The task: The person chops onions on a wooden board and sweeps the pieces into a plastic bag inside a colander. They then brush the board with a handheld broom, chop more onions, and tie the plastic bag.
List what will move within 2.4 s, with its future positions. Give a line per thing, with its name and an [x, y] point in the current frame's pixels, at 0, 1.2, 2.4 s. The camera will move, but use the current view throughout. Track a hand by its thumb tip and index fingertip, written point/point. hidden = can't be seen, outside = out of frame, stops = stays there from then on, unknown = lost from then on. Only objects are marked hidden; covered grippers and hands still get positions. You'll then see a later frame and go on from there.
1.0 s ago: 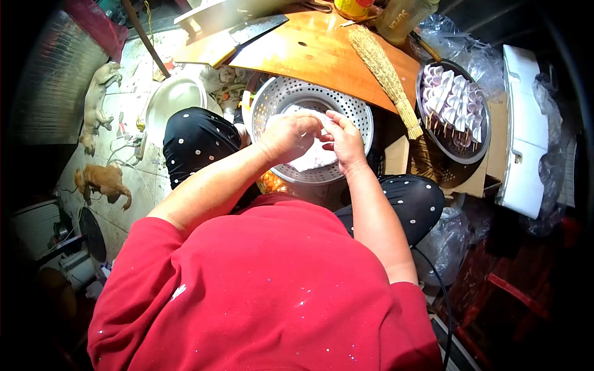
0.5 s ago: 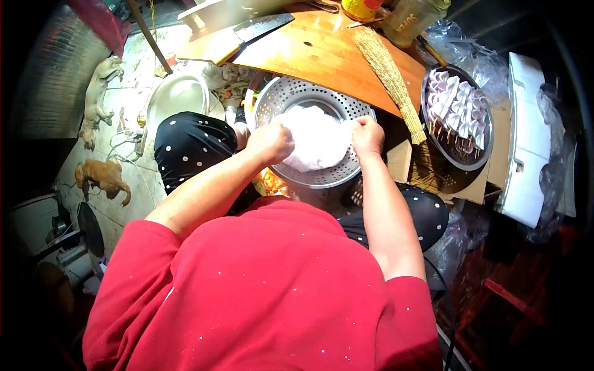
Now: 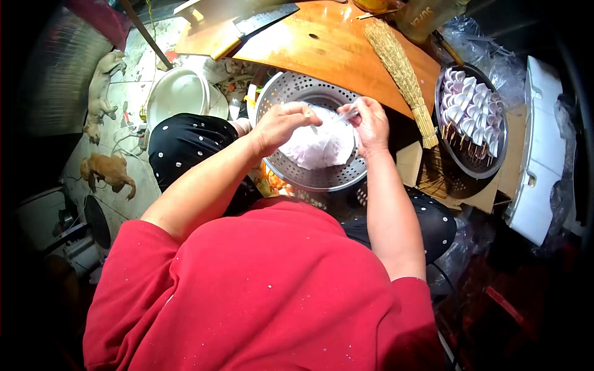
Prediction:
left hand: [311, 115]/[315, 120] [325, 113]/[332, 100] [326, 143]/[323, 138]
right hand: [357, 99]/[355, 98] [325, 135]/[317, 135] [351, 116]/[343, 123]

